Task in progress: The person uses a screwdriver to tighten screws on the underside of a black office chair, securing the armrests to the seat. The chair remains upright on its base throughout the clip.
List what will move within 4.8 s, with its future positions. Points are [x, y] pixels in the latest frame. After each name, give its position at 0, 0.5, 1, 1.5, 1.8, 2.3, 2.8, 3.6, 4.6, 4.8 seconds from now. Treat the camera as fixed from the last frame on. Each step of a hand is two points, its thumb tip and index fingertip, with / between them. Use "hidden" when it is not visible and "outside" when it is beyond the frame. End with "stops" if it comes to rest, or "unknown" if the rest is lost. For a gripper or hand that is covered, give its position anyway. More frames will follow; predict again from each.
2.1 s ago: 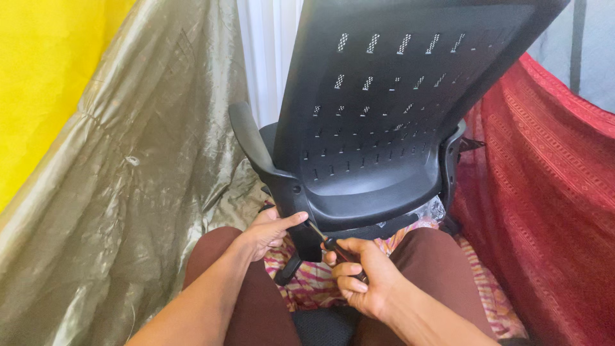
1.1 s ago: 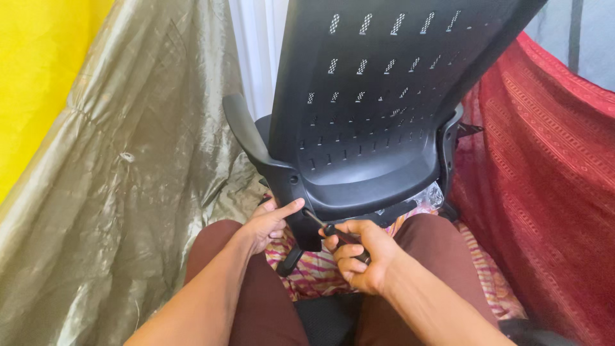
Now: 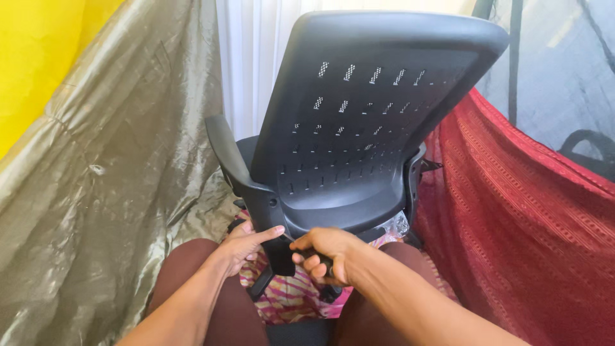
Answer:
dark-handled screwdriver: [309, 254] [295, 252] [309, 268] [314, 269] [314, 269] [314, 268] [317, 269] [316, 256] [317, 263] [316, 262]
left hand: [280, 228]/[271, 227] [283, 226]/[274, 228] [284, 216]/[279, 226] [285, 214]/[282, 229] stops
right hand: [298, 244]/[294, 249] [289, 264]/[292, 274] [307, 257]/[303, 258] [313, 262]/[311, 264] [314, 263]/[313, 260] [316, 264]/[315, 263] [319, 264]/[316, 263] [310, 255]/[325, 244] [320, 253]/[313, 264] [319, 253]/[311, 261]

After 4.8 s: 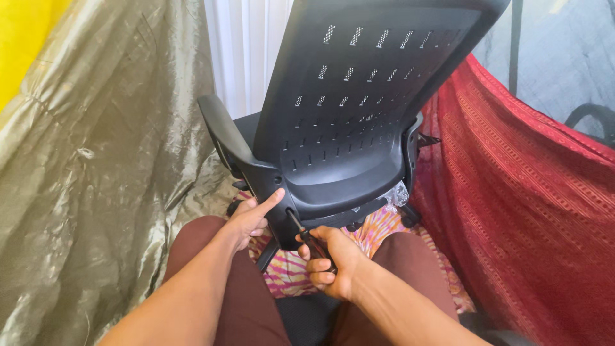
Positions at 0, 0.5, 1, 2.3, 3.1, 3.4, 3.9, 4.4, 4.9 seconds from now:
dark-handled screwdriver: [309, 240] [312, 227] [311, 233] [303, 239] [304, 231] [316, 234] [333, 227] stops
left hand: [280, 191]/[276, 205] [281, 193]/[277, 200] [281, 190]/[276, 200] [273, 187]/[269, 192] [276, 185]/[273, 196] [267, 167]/[255, 176] [270, 150]/[260, 175] [271, 146]/[246, 172] [273, 151]/[265, 164]
right hand: [313, 232]/[305, 239] [316, 222]/[304, 226] [309, 233]/[304, 234] [297, 225]/[289, 241] [297, 234]/[309, 231] [304, 240]/[319, 251] [316, 201]/[322, 221] [320, 201]/[318, 218] [322, 198]/[316, 218]

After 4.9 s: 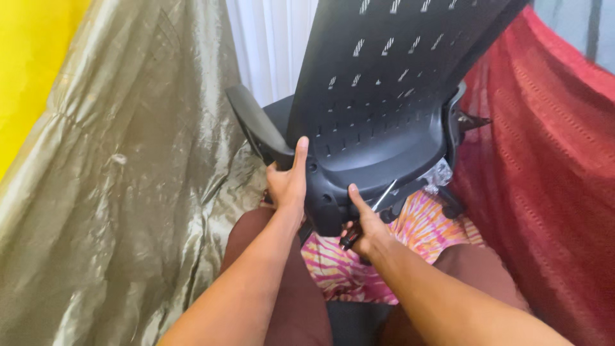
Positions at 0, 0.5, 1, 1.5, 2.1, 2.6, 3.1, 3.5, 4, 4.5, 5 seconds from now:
black office chair: [373, 115] [362, 110] [350, 106] [349, 104] [360, 113] [360, 110] [363, 111] [362, 111] [363, 110] [360, 108] [366, 106]
dark-handled screwdriver: [366, 217] [368, 209] [366, 209] [362, 205] [349, 205] [359, 210] [343, 221] [344, 221] [353, 213] [341, 210] [345, 219]
left hand: [297, 141]/[290, 154] [312, 175]/[309, 194] [300, 171]/[297, 188] [297, 166]/[296, 182] [306, 169]/[308, 185] [305, 167]/[307, 181] [305, 166]/[306, 184] [304, 168]/[306, 187] [304, 166]/[306, 181] stops
right hand: [353, 186]/[347, 206] [349, 197]/[348, 206] [353, 208]/[352, 214] [356, 204]/[361, 215] [348, 204]/[350, 211] [356, 206]/[359, 216] [346, 221]/[345, 222] [350, 216]/[336, 216] [350, 215]/[347, 205] [334, 209]/[338, 204] [343, 204]/[336, 227]

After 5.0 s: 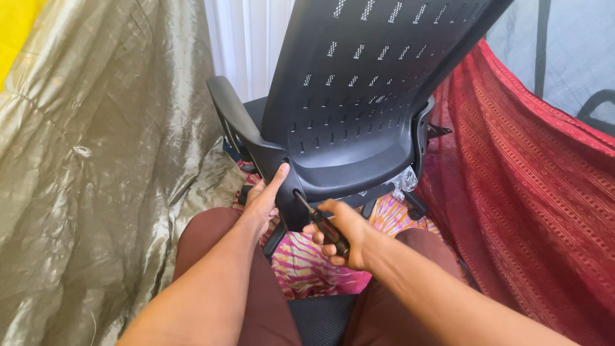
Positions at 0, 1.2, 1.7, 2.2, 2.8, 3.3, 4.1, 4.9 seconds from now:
black office chair: [347, 113] [347, 114] [350, 121] [344, 119] [341, 117] [342, 114] [333, 120] [319, 119]
dark-handled screwdriver: [322, 224] [317, 227] [306, 226] [308, 222] [304, 211] [309, 223] [433, 188] [432, 196]
left hand: [285, 167]/[285, 181] [283, 151]/[271, 167] [273, 154]/[270, 185] [263, 160]/[265, 180] [264, 160]/[267, 179] [268, 158]/[271, 179] [245, 147]/[212, 164] [284, 127]/[265, 127]
right hand: [321, 209]/[312, 231] [309, 214]/[316, 229] [308, 216]/[299, 225] [309, 215]/[311, 239] [302, 206]/[312, 225] [302, 205]/[301, 221] [421, 180]/[418, 192] [417, 165]/[423, 181]

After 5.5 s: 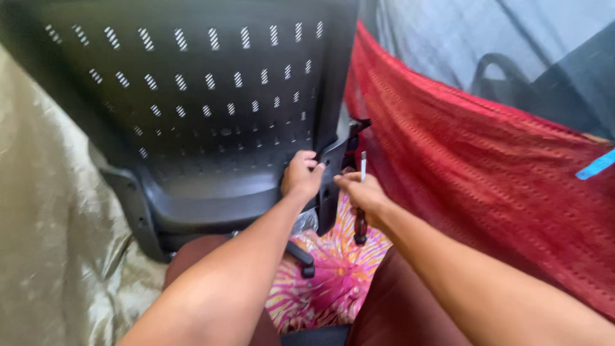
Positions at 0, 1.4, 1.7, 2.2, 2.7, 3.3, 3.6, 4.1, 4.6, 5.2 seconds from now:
dark-handled screwdriver: [361, 199] [344, 199] [344, 196] [346, 190] [347, 188] [346, 188] [343, 184] [349, 183] [339, 165] [349, 173]
left hand: [322, 164]/[313, 153] [330, 140]/[320, 160] [327, 140]/[319, 160] [325, 141]/[318, 163] [331, 149]/[323, 156] [331, 152]/[322, 155] [331, 162]/[323, 154] [321, 157]/[319, 150] [319, 158]/[323, 148] [325, 159]/[322, 150]
right hand: [336, 178]/[343, 183] [344, 191]/[337, 196] [346, 187]/[336, 192] [350, 183]/[336, 183] [351, 183]/[337, 182] [342, 181]/[338, 189] [340, 184]/[344, 187] [346, 173]/[343, 177] [343, 183]/[345, 169] [347, 166]/[344, 169]

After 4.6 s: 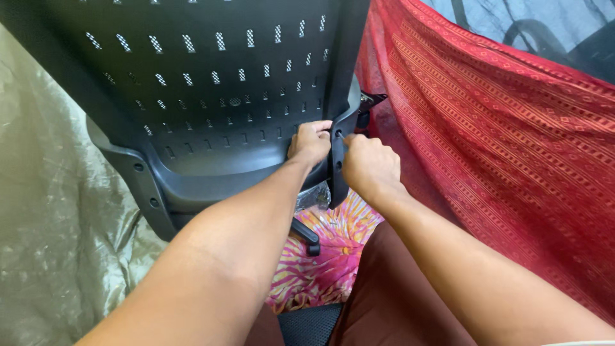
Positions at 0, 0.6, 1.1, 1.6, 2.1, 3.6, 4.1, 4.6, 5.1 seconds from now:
dark-handled screwdriver: [346, 140] [357, 149] [357, 152] [352, 156] [339, 143] [360, 164] [357, 163] [349, 161] [354, 153]
left hand: [325, 133]/[329, 123] [331, 135]/[328, 125] [330, 135]/[329, 127] [326, 140]/[326, 125] [333, 138]/[329, 128] [342, 137]/[328, 128] [339, 136]/[326, 127] [335, 137]/[327, 128] [329, 135]/[329, 124]
right hand: [350, 159]/[353, 144] [355, 141]/[351, 144] [354, 137]/[353, 152] [344, 140]/[343, 149] [347, 161]/[349, 149] [353, 149]/[347, 161] [352, 148]/[341, 155] [356, 151]/[341, 152] [366, 147]/[369, 157]

